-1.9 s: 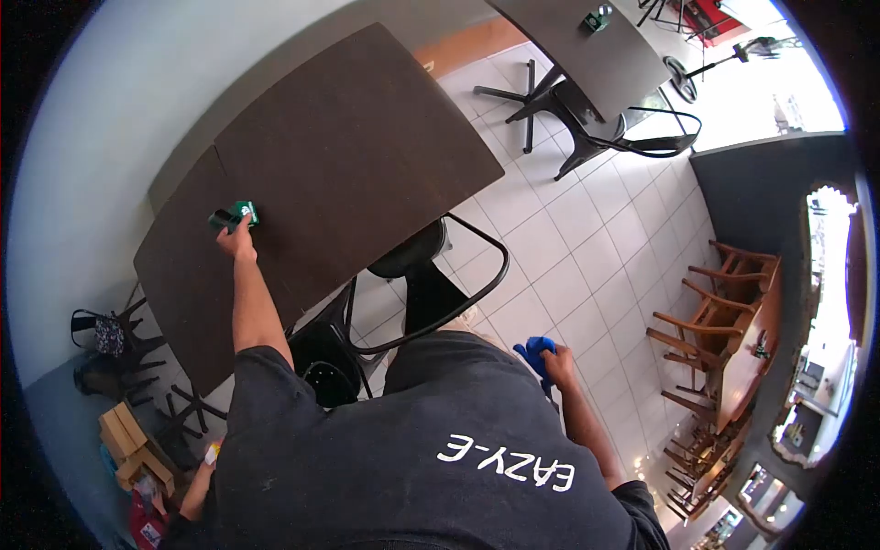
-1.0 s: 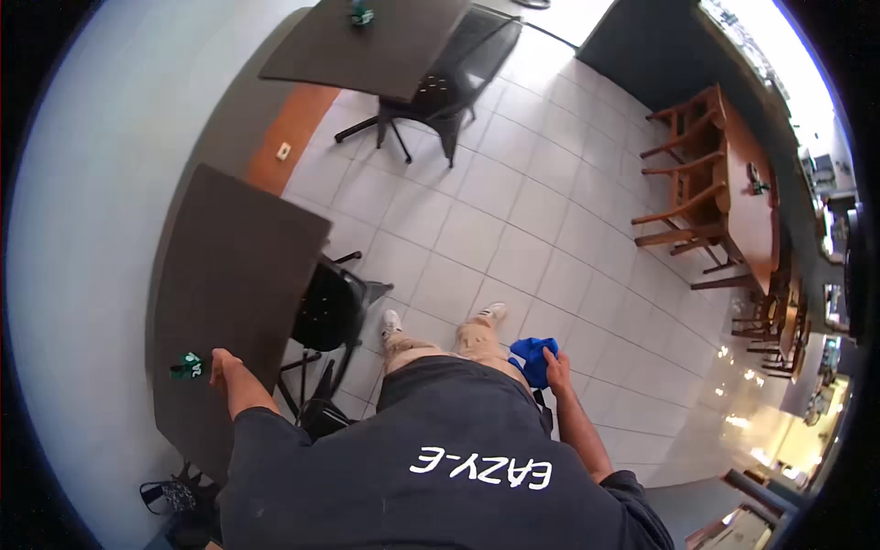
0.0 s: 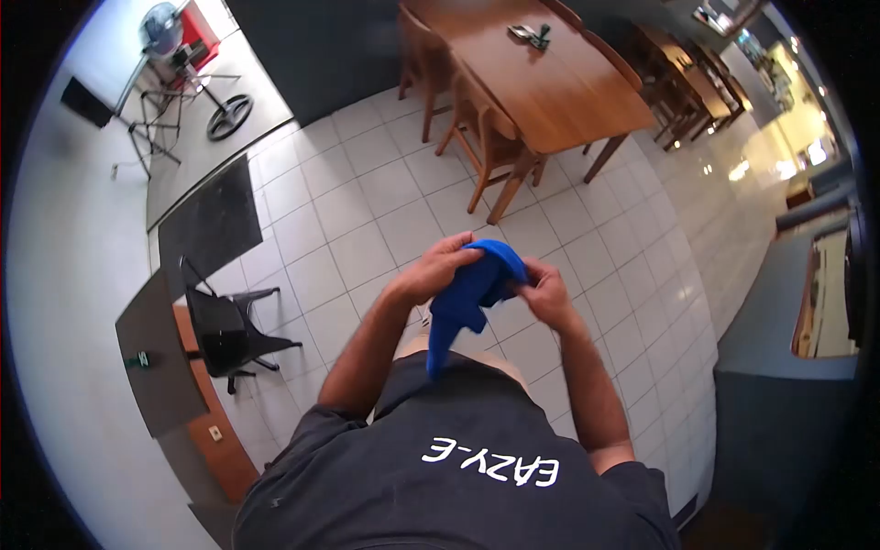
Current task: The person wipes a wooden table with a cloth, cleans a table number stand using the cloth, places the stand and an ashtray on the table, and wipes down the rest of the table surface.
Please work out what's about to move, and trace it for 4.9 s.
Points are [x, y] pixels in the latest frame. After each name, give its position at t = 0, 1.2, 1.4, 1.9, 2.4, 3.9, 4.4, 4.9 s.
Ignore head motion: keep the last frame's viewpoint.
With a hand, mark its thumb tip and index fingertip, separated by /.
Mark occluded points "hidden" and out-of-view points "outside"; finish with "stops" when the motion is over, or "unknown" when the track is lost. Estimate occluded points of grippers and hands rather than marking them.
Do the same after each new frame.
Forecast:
blue cloth: [470, 289] [618, 89] [622, 71] [602, 104] [585, 83] [567, 42] [562, 50] [544, 62]
green table number stand marked 22: [540, 39] [540, 39] [540, 39] [540, 39] [540, 39] [538, 41] [536, 46] [528, 65]
left hand: [482, 246]/[486, 248] [593, 63]/[577, 56] [596, 56]/[587, 48] [561, 90]/[550, 91] [558, 83]/[551, 85] [549, 33]/[539, 28] [546, 37]/[536, 33] [537, 55]/[525, 48]
right hand: [511, 280]/[503, 270] [647, 91]/[638, 93] [650, 75]/[644, 78] [582, 104]/[585, 90] [571, 87]/[565, 76] [559, 40]/[562, 33] [553, 48]/[558, 40] [533, 60]/[541, 51]

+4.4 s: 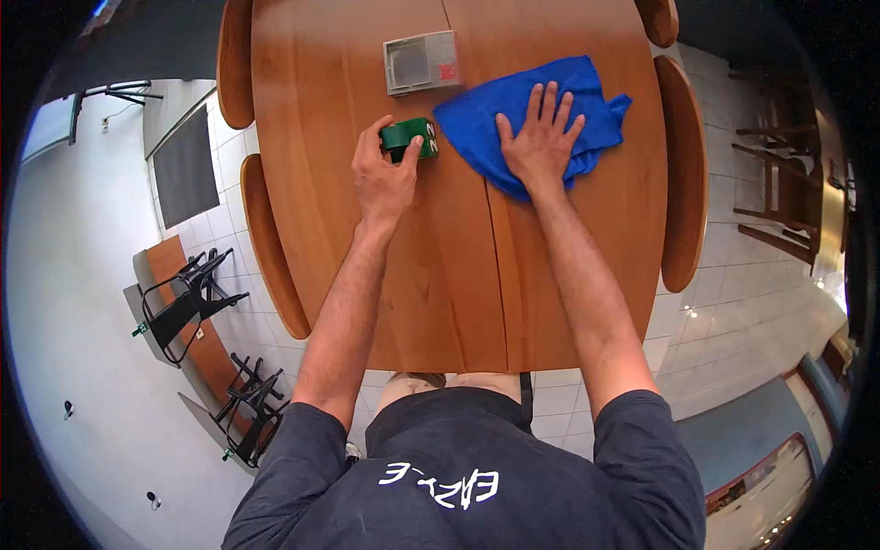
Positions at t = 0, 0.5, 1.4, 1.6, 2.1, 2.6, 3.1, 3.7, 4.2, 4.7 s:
blue cloth: [529, 124] [420, 186] [565, 256] [389, 294] [601, 324] [540, 341] [444, 354] [596, 337] [384, 337] [430, 343]
green table number stand marked 22: [410, 139] [302, 276] [295, 338] [293, 335] [319, 339] [369, 345] [407, 354] [369, 361] [276, 363] [254, 367]
left hand: [418, 138]/[391, 121] [295, 293]/[273, 273] [287, 358]/[269, 337] [287, 357]/[266, 336] [313, 362]/[293, 339] [363, 373]/[345, 350] [405, 384]/[390, 360] [365, 392]/[346, 369] [269, 385]/[250, 368] [246, 388]/[229, 372]
right hand: [502, 115]/[541, 85] [393, 177]/[430, 146] [553, 236]/[596, 235] [364, 301]/[380, 274] [592, 306]/[624, 309] [537, 328]/[578, 322] [410, 364]/[434, 341] [601, 325]/[634, 331] [353, 329]/[377, 313] [407, 317]/[444, 321]

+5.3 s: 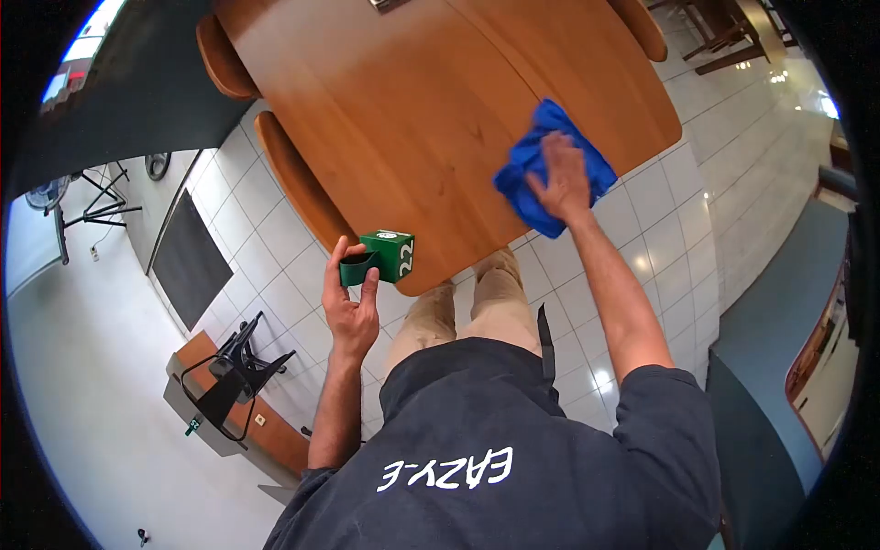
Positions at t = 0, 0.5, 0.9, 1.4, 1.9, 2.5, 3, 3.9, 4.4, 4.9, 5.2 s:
blue cloth: [553, 170] [592, 118] [601, 126] [566, 146] [598, 165] [577, 151] [634, 179] [606, 165] [601, 179] [557, 187] [563, 162]
green table number stand marked 22: [381, 257] [447, 213] [462, 197] [527, 245] [537, 271] [555, 248] [521, 264] [559, 189] [592, 157] [591, 144] [549, 172]
left hand: [374, 269]/[346, 239] [428, 222]/[403, 199] [425, 193]/[406, 165] [506, 186]/[530, 170] [549, 195]/[569, 178] [560, 169]/[566, 163] [532, 165]/[547, 161] [559, 151]/[559, 111] [425, 94]/[463, 53] [592, 167]/[567, 120] [500, 151]/[512, 125]
right hand: [530, 176]/[550, 137] [570, 95]/[598, 78] [578, 115]/[578, 101] [614, 100]/[566, 108] [599, 139]/[587, 127] [592, 174]/[606, 130] [677, 129]/[666, 161] [603, 142]/[539, 139] [601, 91]/[568, 126] [630, 117]/[580, 117] [597, 141]/[563, 131]

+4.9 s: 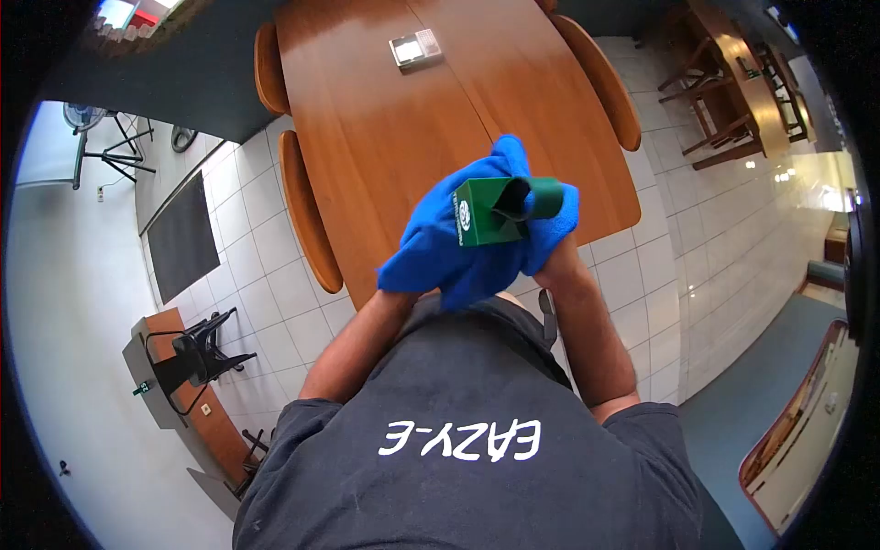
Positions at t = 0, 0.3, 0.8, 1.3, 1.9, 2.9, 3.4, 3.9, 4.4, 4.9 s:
blue cloth: [467, 236] [478, 220] [459, 233] [454, 234] [460, 220] [458, 199] [434, 195] [440, 209] [439, 216] [447, 228]
green table number stand marked 22: [499, 209] [466, 226] [443, 240] [452, 231] [449, 228] [460, 206] [426, 188] [427, 198] [431, 199] [435, 196]
left hand: [494, 224]/[486, 189] [432, 206]/[453, 190] [434, 200]/[440, 196] [429, 211]/[437, 199] [441, 218]/[445, 204] [441, 187]/[448, 189] [405, 167]/[420, 169] [417, 182]/[431, 185] [415, 192]/[435, 195] [429, 191]/[450, 197]
right hand: [532, 190]/[499, 189] [498, 205]/[482, 198] [456, 253]/[458, 190] [448, 246]/[443, 206] [462, 215]/[460, 182] [471, 187]/[453, 174] [453, 235]/[443, 205] [455, 261]/[450, 218] [458, 255]/[454, 220] [469, 248]/[474, 224]

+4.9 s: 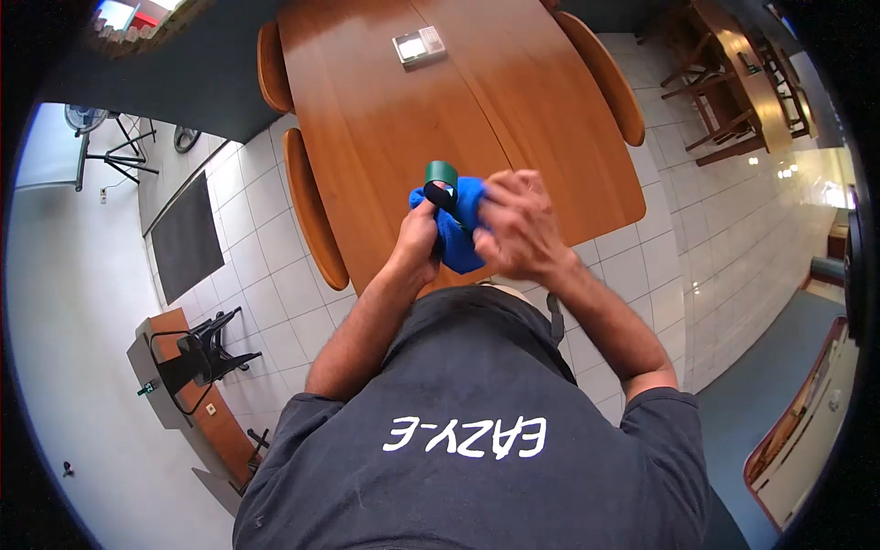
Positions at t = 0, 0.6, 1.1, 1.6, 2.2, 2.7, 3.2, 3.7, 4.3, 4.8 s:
blue cloth: [455, 223] [450, 227] [442, 218] [429, 205] [418, 208] [421, 205] [428, 212] [434, 225] [452, 213] [432, 204]
green table number stand marked 22: [443, 191] [443, 190] [432, 185] [427, 184] [424, 187] [419, 186] [416, 193] [427, 207] [438, 233] [437, 216]
left hand: [437, 186]/[457, 193] [437, 185]/[461, 193] [424, 179]/[449, 186] [409, 173]/[432, 177] [403, 178]/[427, 180] [403, 177]/[427, 180] [401, 185]/[419, 186] [397, 182]/[432, 182] [405, 193]/[450, 206] [409, 191]/[422, 176]
right hand: [478, 242]/[483, 219] [479, 241]/[481, 217] [473, 228]/[468, 206] [448, 242]/[448, 212] [441, 230]/[440, 194] [443, 236]/[438, 204] [451, 223]/[447, 208] [447, 231]/[429, 235] [429, 216]/[409, 213] [459, 221]/[448, 194]

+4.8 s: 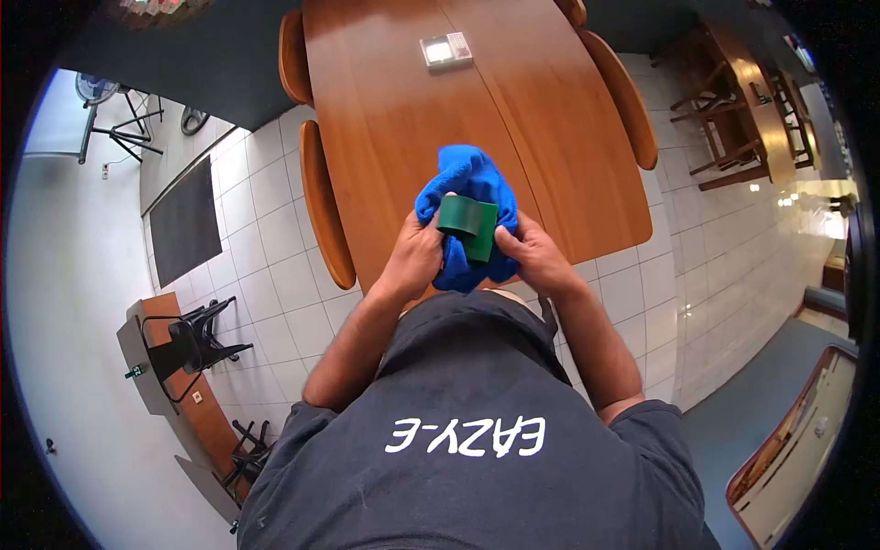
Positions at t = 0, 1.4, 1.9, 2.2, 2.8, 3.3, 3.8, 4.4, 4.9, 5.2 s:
blue cloth: [466, 213] [470, 225] [466, 241] [472, 246] [466, 233] [457, 226] [445, 219] [450, 225] [440, 233] [442, 227]
green table number stand marked 22: [470, 225] [491, 223] [484, 243] [477, 261] [476, 253] [436, 207] [455, 221] [471, 245] [440, 226] [423, 207]
left hand: [447, 198]/[458, 185] [435, 229]/[463, 185] [463, 224]/[463, 200] [467, 234]/[471, 217] [463, 224]/[468, 204] [418, 200]/[447, 195] [430, 206]/[449, 201] [447, 227]/[456, 212] [427, 214]/[446, 210] [407, 211]/[428, 202]
right hand: [493, 233]/[479, 204] [509, 208]/[479, 198] [494, 223]/[468, 206] [484, 247]/[475, 208] [481, 227]/[469, 202] [484, 231]/[482, 202] [496, 212]/[481, 204] [475, 220]/[466, 208] [461, 251]/[462, 208] [483, 256]/[484, 230]

